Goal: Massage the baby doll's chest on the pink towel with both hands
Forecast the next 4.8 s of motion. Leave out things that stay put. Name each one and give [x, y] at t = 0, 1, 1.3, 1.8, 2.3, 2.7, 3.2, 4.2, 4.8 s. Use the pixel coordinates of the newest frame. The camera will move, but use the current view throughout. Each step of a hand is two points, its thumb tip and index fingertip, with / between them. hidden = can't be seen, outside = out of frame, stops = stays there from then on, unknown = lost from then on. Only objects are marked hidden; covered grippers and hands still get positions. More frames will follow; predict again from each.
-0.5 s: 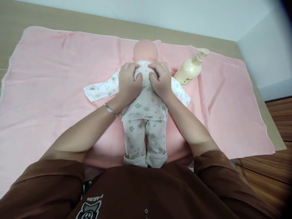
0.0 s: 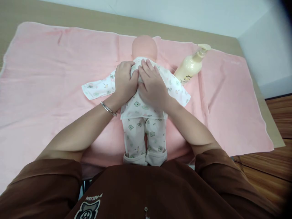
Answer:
left hand: [141, 66]/[137, 67] [142, 69]/[140, 72] [144, 79]/[145, 79] [148, 73]/[139, 80] [140, 67]/[137, 73] [144, 76]/[141, 79] unknown
right hand: [142, 81]/[139, 67] [144, 77]/[144, 64] [148, 71]/[154, 61] [148, 74]/[149, 77] [146, 75]/[148, 82] [149, 67]/[153, 66] [146, 72]/[150, 76] [146, 67]/[152, 71] [146, 72]/[149, 73]

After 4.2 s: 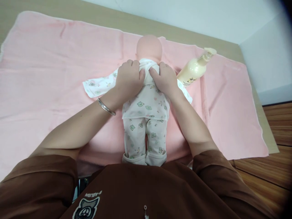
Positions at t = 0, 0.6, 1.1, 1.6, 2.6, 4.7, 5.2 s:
left hand: [141, 71]/[140, 72] [139, 63]/[139, 71] [150, 74]/[147, 74] [151, 73]/[147, 75] [146, 68]/[141, 75] [145, 67]/[143, 68] unknown
right hand: [151, 67]/[155, 71] [150, 72]/[152, 73] [151, 70]/[155, 73] [151, 66]/[155, 76] [148, 77]/[155, 68] [147, 77]/[149, 62] [149, 75]/[149, 58]

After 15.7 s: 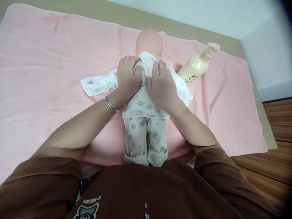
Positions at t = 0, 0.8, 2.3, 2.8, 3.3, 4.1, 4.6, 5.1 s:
left hand: [138, 66]/[142, 65] [154, 68]/[138, 73] [148, 70]/[144, 75] [149, 70]/[139, 74] unknown
right hand: [147, 78]/[153, 63] [153, 69]/[159, 60] [154, 67]/[154, 78] unknown

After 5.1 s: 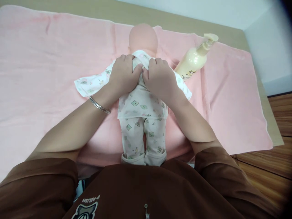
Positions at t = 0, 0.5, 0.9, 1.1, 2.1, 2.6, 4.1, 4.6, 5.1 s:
right hand: [143, 67]/[147, 71] [144, 62]/[151, 67] [145, 63]/[151, 66] [144, 62]/[151, 66] [144, 62]/[150, 68] [144, 68]/[147, 74] [148, 65]/[151, 68] [146, 71]/[146, 79] [147, 64]/[150, 68]

